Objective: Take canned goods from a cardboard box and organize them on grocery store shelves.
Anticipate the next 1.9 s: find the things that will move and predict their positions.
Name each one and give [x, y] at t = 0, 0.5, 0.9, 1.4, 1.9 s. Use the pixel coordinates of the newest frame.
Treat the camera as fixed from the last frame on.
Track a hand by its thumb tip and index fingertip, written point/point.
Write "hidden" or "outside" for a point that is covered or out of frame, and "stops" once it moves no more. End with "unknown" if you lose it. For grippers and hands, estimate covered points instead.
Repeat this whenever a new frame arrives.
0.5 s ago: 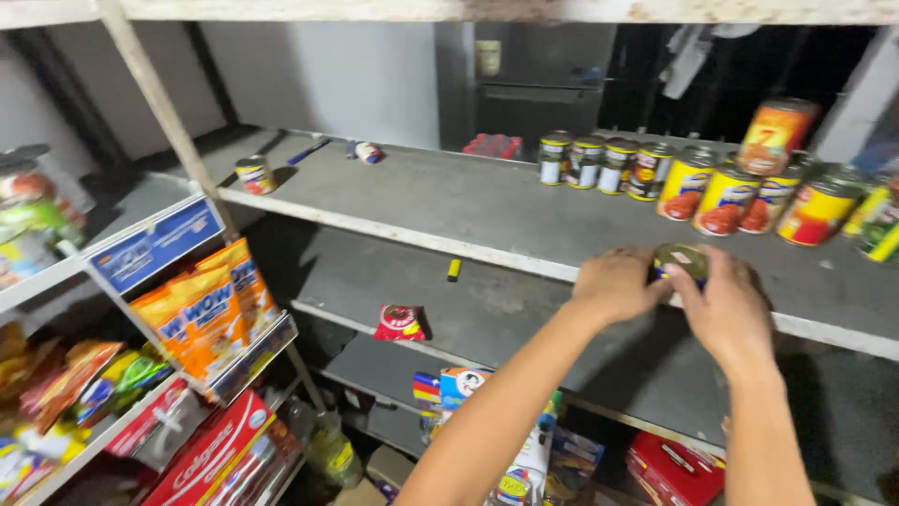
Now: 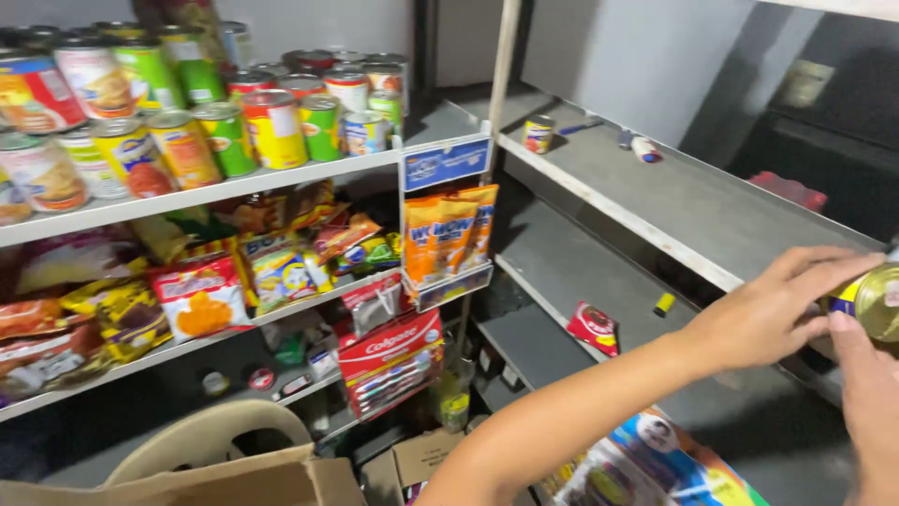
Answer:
short yellow and blue can with gold lid: [871, 305] [371, 114] [286, 59] [291, 77] hidden
left hand: [840, 324]/[867, 263] [363, 146]/[337, 103] [277, 86]/[258, 55] [294, 103]/[293, 104] [297, 78]/[300, 62]
right hand: [847, 320]/[840, 311] [367, 143]/[408, 84] [286, 73]/[311, 47] [296, 88]/[292, 68] [328, 73]/[314, 57]

